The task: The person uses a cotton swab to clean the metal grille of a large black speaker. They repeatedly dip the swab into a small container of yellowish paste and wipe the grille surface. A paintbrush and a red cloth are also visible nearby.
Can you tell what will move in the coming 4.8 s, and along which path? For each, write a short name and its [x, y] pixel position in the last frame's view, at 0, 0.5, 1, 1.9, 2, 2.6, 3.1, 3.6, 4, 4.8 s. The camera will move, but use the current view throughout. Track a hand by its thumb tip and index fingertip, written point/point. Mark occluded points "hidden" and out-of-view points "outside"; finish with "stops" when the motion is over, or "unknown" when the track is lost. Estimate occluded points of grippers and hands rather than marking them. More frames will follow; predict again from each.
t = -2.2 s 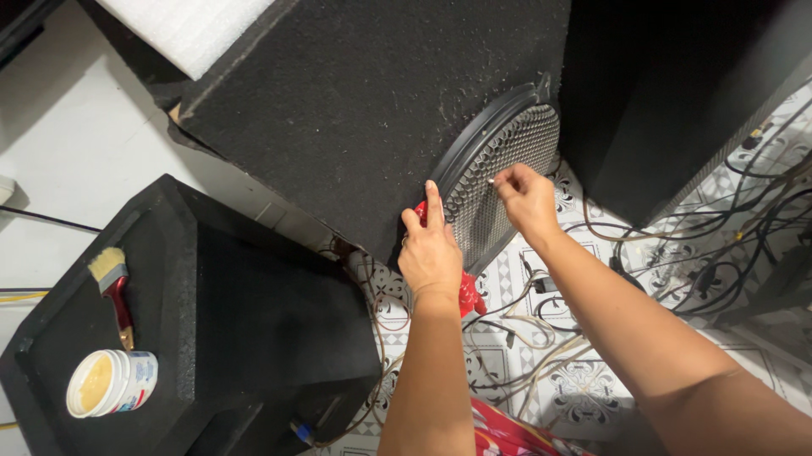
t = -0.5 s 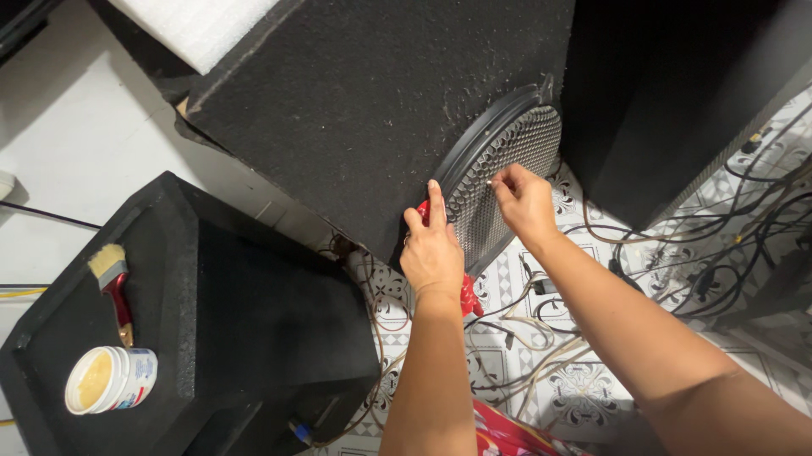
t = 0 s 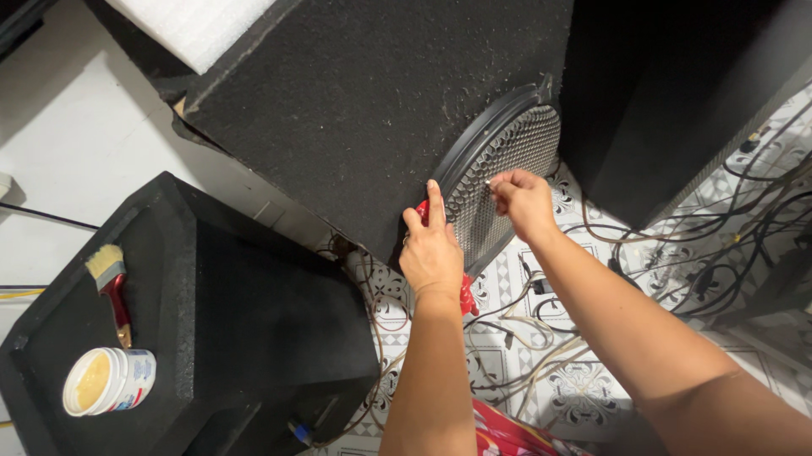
white cotton swab: [490, 182] [487, 186] [492, 179] [488, 178] [489, 176] [515, 191] [492, 185] [500, 184] [487, 180] [486, 177]
right hand: [495, 184]/[492, 186] [491, 184]/[493, 186] [500, 182]/[502, 184] [495, 178]/[497, 180] [494, 177]/[496, 179] [522, 196]/[519, 196] [501, 189]/[494, 182] [507, 187]/[501, 185] [489, 183]/[491, 182] [490, 184]/[495, 181]

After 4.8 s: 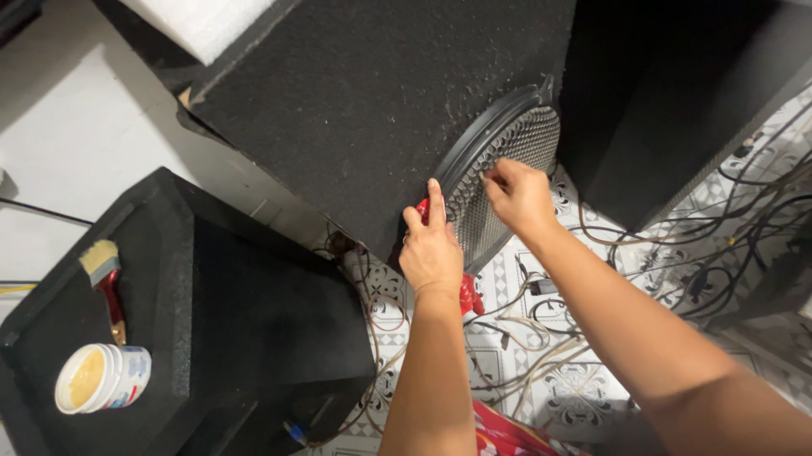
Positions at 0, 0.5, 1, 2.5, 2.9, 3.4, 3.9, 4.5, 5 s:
white cotton swab: [486, 175] [493, 198] [488, 195] [504, 192] [491, 190] [491, 190] [492, 190] [495, 191] [498, 196]
right hand: [490, 182]/[495, 179] [496, 200]/[497, 202] [493, 195]/[494, 198] [507, 192]/[508, 196] [495, 190]/[495, 190] [496, 192]/[497, 194] [494, 192]/[494, 192] [493, 187]/[497, 192] [504, 192]/[503, 194]

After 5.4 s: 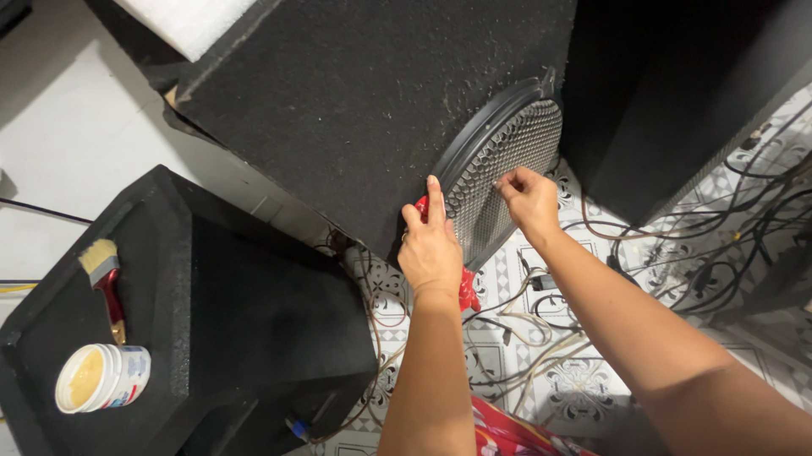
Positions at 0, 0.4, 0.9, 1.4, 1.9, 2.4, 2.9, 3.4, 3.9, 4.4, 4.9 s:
white cotton swab: [497, 185] [496, 187] [499, 187] [502, 185] [498, 185] [500, 183] [501, 183] [503, 179] [503, 180] [511, 179] [541, 245]
right hand: [501, 187]/[500, 188] [500, 188]/[499, 189] [509, 190]/[505, 189] [505, 185]/[505, 188] [504, 184]/[502, 186] [505, 185]/[503, 188] [508, 185]/[505, 184] [505, 180]/[505, 184] [505, 180]/[507, 183] [513, 175]/[512, 179] [547, 247]/[546, 250]

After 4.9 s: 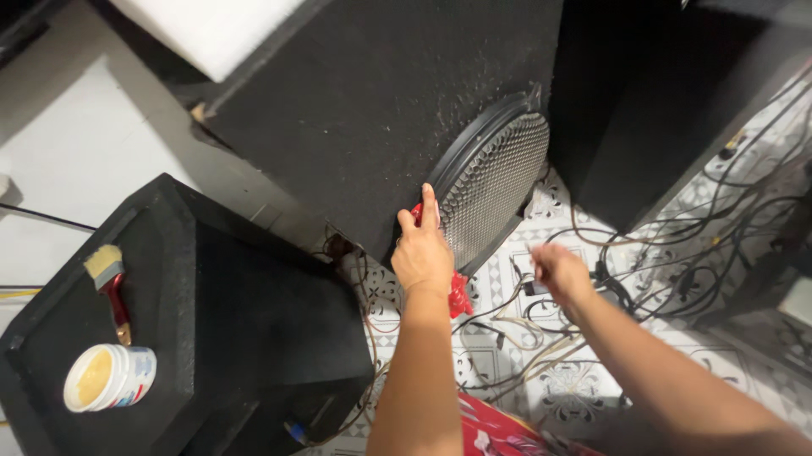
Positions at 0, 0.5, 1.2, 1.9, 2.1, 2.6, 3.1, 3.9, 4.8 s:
white cotton swab: [530, 250] [507, 225] [402, 268] [399, 263] [398, 265] [395, 280] [398, 280] hidden hidden
red and pink cloth: [457, 289] [459, 281] [426, 352] [386, 356] [386, 359] [391, 354] [402, 357] [451, 297] [409, 346]
left hand: [439, 229]/[426, 186] [439, 254]/[432, 230] [378, 274]/[380, 270] [352, 317]/[346, 284] [352, 315]/[335, 283] [354, 300]/[356, 295] [382, 278]/[384, 285] [416, 253]/[427, 242] [372, 264]/[372, 252]
right hand: [536, 252]/[535, 254] [517, 223]/[509, 225] [435, 263]/[424, 258] [401, 259]/[381, 251] [400, 275]/[380, 261] [407, 285]/[397, 283] [404, 311]/[401, 269] [465, 236]/[455, 239] [382, 276]/[370, 266]

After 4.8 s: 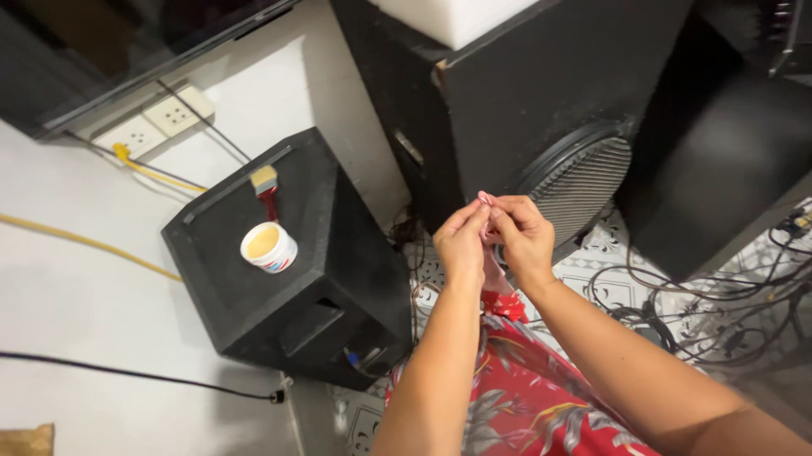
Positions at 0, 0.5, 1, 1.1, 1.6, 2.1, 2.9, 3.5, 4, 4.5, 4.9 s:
red and pink cloth: [496, 269] [446, 268] [401, 288] [397, 291] [398, 285] [397, 275] [522, 270] [587, 280] [593, 286] [587, 277] [557, 253]
small white tub of yellow paste: [268, 247] [268, 247] [268, 247] [268, 247] [268, 247] [279, 231] [493, 238] [574, 240] [547, 251] [541, 242] [541, 235]
left hand: [484, 206]/[484, 201] [418, 208]/[415, 206] [381, 212]/[378, 208] [376, 213]/[373, 210] [354, 219]/[357, 214] [312, 226]/[229, 223] [510, 259]/[466, 195] [582, 267]/[556, 192] [566, 272]/[532, 222] [556, 265]/[531, 219] [552, 253]/[539, 217]
right hand: [496, 209]/[488, 202] [427, 215]/[419, 202] [386, 226]/[381, 215] [381, 224]/[377, 216] [358, 222]/[348, 211] [389, 211]/[385, 209] [517, 229]/[510, 220] [597, 248]/[589, 237] [612, 237]/[599, 234] [611, 228]/[603, 221] [578, 208]/[575, 203]

